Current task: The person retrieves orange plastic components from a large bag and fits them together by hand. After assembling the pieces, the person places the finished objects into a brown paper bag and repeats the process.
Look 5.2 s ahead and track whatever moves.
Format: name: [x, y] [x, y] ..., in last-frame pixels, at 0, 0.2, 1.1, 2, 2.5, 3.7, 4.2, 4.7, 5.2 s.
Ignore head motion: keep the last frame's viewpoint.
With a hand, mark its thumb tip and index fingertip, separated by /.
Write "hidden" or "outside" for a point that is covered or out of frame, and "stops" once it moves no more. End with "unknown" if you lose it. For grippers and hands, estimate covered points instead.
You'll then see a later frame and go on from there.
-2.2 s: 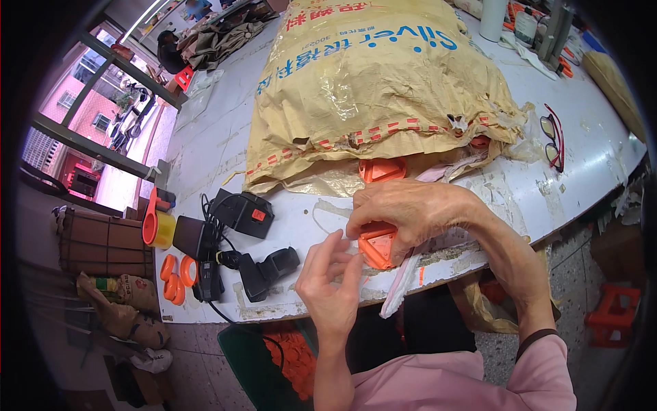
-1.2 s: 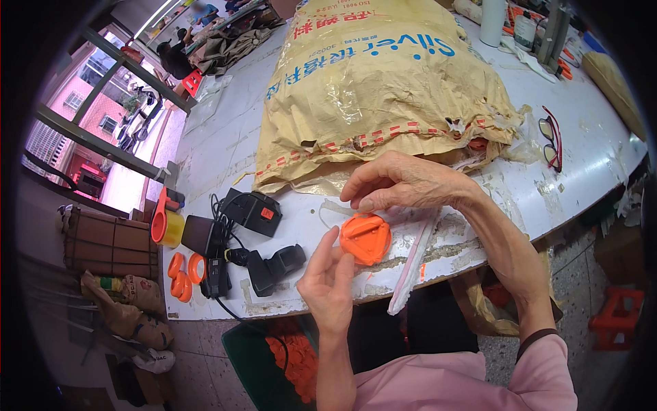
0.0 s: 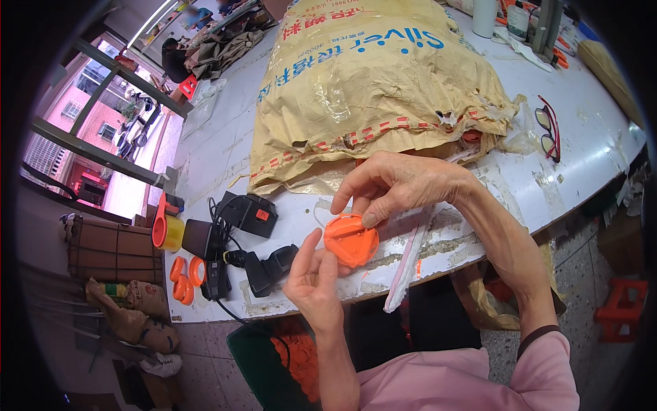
orange round plastic cap: [351, 240] [349, 241] [347, 244] [509, 286] hidden hidden hidden hidden hidden
orange round plastic cap: [368, 167] [368, 167] [368, 167] [368, 167] [368, 167] [346, 229] [346, 230] [427, 234] hidden
right hand: [364, 231]/[343, 213] [371, 235]/[340, 212] [379, 249]/[337, 223] [522, 294]/[520, 273] [481, 266]/[470, 252] [366, 223]/[340, 208] [360, 215]/[345, 204] [452, 223]/[430, 198] [488, 245]/[476, 232]

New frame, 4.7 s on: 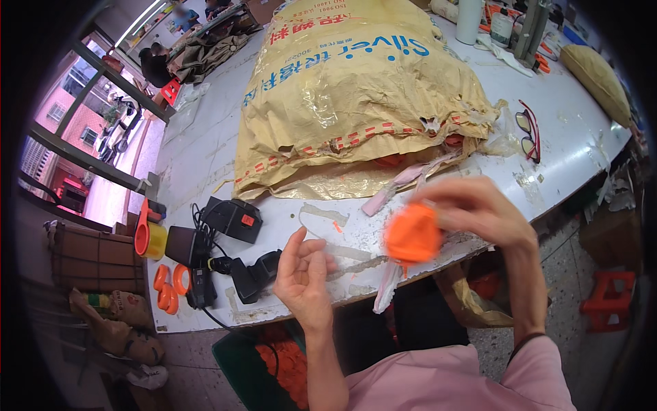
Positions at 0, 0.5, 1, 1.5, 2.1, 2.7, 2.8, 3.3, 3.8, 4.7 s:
orange round plastic cap: [388, 160] [388, 160] [378, 172] [381, 188] [344, 229] [341, 234] [341, 235] [342, 235] [454, 271] hidden
left hand: [318, 253]/[302, 229] [315, 254]/[300, 234] [324, 254]/[311, 233] [326, 255]/[316, 234] [335, 249]/[317, 226] [322, 248]/[309, 226] [322, 248]/[309, 226] [317, 247]/[309, 226] [321, 253]/[300, 227] [324, 255]/[313, 233]
right hand: [439, 224]/[415, 200] [473, 244]/[461, 231] [377, 172]/[366, 156] [383, 205]/[371, 171] [357, 238]/[337, 213] [365, 231]/[339, 210] [363, 228]/[340, 209] [362, 221]/[342, 209] [477, 266]/[462, 240] [483, 268]/[472, 255]

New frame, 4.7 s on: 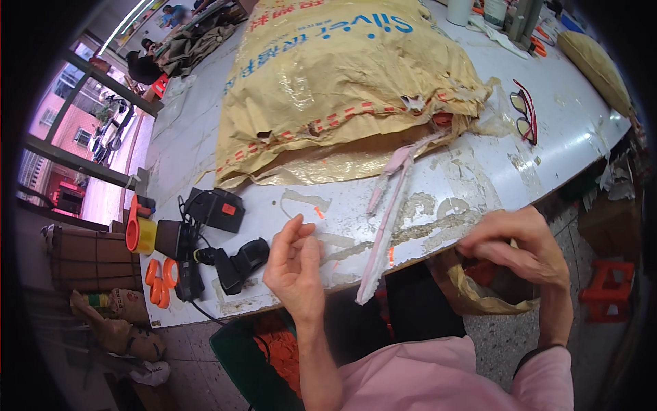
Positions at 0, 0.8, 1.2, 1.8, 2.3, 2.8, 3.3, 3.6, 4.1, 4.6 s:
orange round plastic cap: hidden [341, 158] [319, 218] [321, 219] [323, 216] [324, 216] [327, 216] [327, 216] [326, 217] [320, 220]
left hand: [311, 240]/[298, 218] [317, 239]/[307, 217] [314, 228]/[292, 206] [315, 234]/[291, 205] [314, 233]/[291, 203] [315, 235]/[291, 205] [321, 235]/[295, 206] [320, 235]/[297, 207] [317, 235]/[295, 208] [312, 241]/[289, 215]
right hand: [480, 254]/[467, 239] [361, 171]/[358, 158] [342, 234]/[335, 213] [344, 210]/[318, 187] [349, 207]/[322, 187] [351, 206]/[324, 188] [358, 205]/[327, 188] [351, 207]/[327, 189] [356, 206]/[325, 190] [349, 207]/[328, 189]

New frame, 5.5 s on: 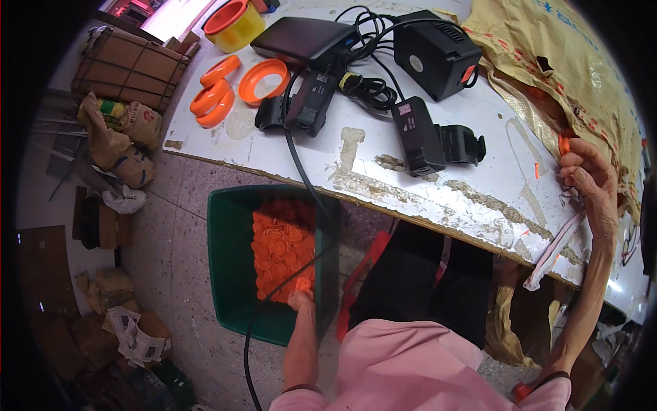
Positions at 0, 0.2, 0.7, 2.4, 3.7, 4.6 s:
orange round plastic cap: [565, 145] [565, 145] hidden [510, 151] [510, 156] [507, 151]
left hand: [299, 291]/[296, 286] [305, 285]/[303, 280] [339, 271]/[338, 259] [518, 173]/[509, 129] [513, 167]/[501, 128] [511, 169]/[502, 128]
right hand: [575, 172]/[569, 142] [580, 170]/[573, 142] [553, 142]/[551, 118] [548, 173]/[539, 113] [559, 199]/[543, 141] [551, 185]/[534, 134]

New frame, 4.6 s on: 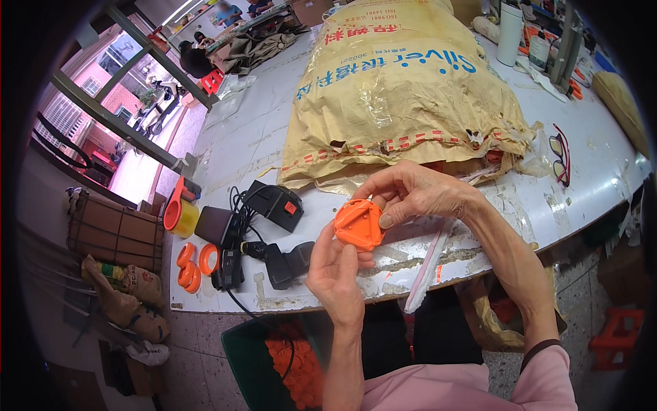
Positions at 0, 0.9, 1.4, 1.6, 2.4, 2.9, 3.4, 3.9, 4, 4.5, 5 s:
orange round plastic cap: [359, 225] [363, 226] [363, 226] [362, 226] [361, 225] [358, 223] [362, 225] [360, 342] [336, 354] [325, 385] hidden
left hand: [349, 244]/[332, 221] [355, 244]/[337, 223] [350, 243]/[335, 221] [350, 244]/[336, 223] [351, 245]/[336, 223] [350, 243]/[335, 222] [352, 247]/[337, 224] [348, 356]/[341, 341] [329, 365]/[324, 357] [328, 383]/[326, 381] [334, 371]/[328, 364]
right hand: [383, 230]/[358, 204] [383, 219]/[358, 200] [387, 232]/[359, 205] [391, 233]/[363, 211] [389, 234]/[363, 210] [384, 227]/[359, 205] [389, 224]/[361, 211] [393, 186]/[381, 171] [390, 182]/[379, 168] [405, 160]/[409, 133] [394, 148]/[392, 134]

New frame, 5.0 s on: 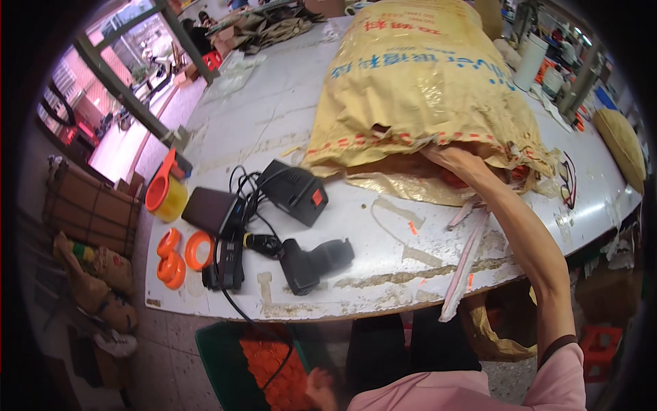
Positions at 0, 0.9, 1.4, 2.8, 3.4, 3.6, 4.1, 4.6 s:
orange round plastic cap: hidden hidden [354, 182] [388, 216] [386, 224] [383, 226] stops
orange round plastic cap: hidden [391, 183] [437, 252] stops
orange round plastic cap: hidden hidden [391, 195] [411, 212] [423, 207] stops
orange round plastic cap: hidden [445, 198] [494, 185] stops
left hand: [322, 377]/[315, 369] [370, 358]/[373, 344] [383, 270]/[383, 246] [376, 260]/[360, 232] [376, 240]/[364, 222] [372, 242]/[362, 223] [376, 246]/[367, 229] [370, 245]/[358, 225]
right hand: [420, 149]/[418, 135] [401, 185]/[394, 159] [370, 193]/[342, 179] [408, 237]/[385, 197] [422, 232]/[399, 216] [420, 232]/[401, 221] [415, 214]/[401, 211] [417, 212]/[402, 203]

